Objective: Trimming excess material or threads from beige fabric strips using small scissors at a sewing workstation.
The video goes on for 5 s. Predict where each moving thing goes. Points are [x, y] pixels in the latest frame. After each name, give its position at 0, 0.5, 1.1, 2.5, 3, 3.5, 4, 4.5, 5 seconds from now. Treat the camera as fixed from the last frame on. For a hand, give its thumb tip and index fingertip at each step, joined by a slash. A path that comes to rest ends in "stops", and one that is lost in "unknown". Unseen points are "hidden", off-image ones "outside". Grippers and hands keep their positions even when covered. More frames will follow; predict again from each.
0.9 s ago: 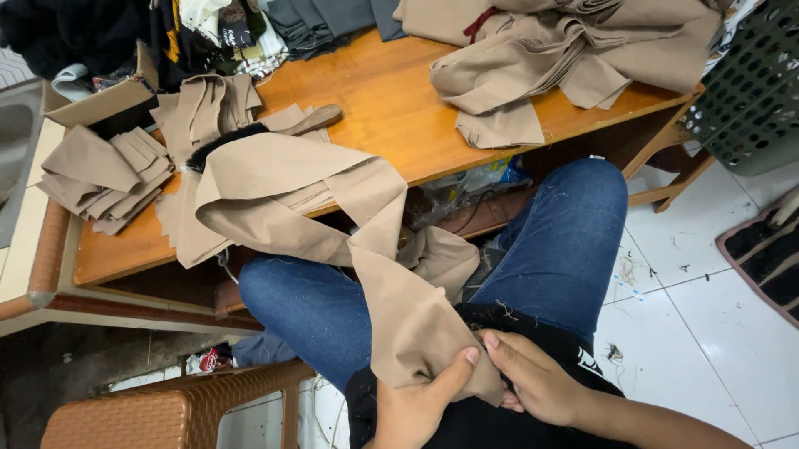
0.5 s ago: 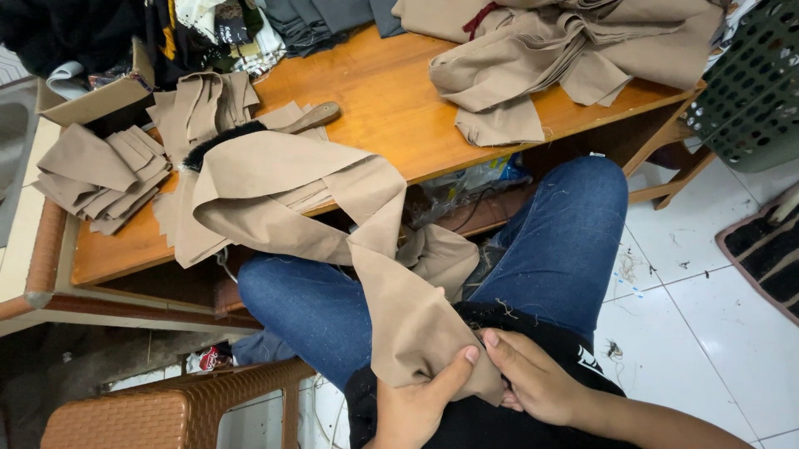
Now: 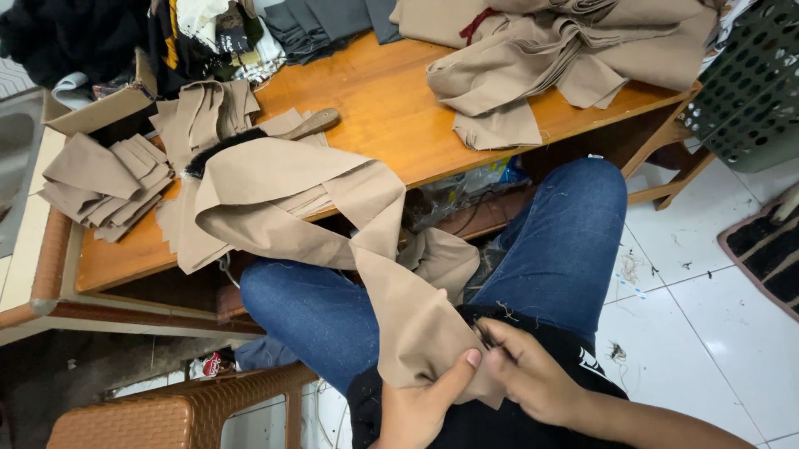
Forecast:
small black thread scissors: [486, 338] [501, 360] [481, 338] [481, 331] stops
left hand: [469, 352]/[454, 324] [444, 337]/[427, 294] [462, 343]/[454, 326] [475, 345]/[466, 325] [475, 346]/[467, 328] [476, 345]/[465, 326] [475, 345]/[464, 325] [476, 345]/[468, 327] [480, 350]/[470, 326]
right hand: [489, 346]/[477, 367] [471, 367]/[494, 380] [486, 336]/[461, 368] [486, 328]/[444, 352] [486, 326]/[462, 367] [486, 324]/[456, 363] [485, 323]/[448, 354] [486, 323]/[473, 369] [488, 325]/[450, 344]

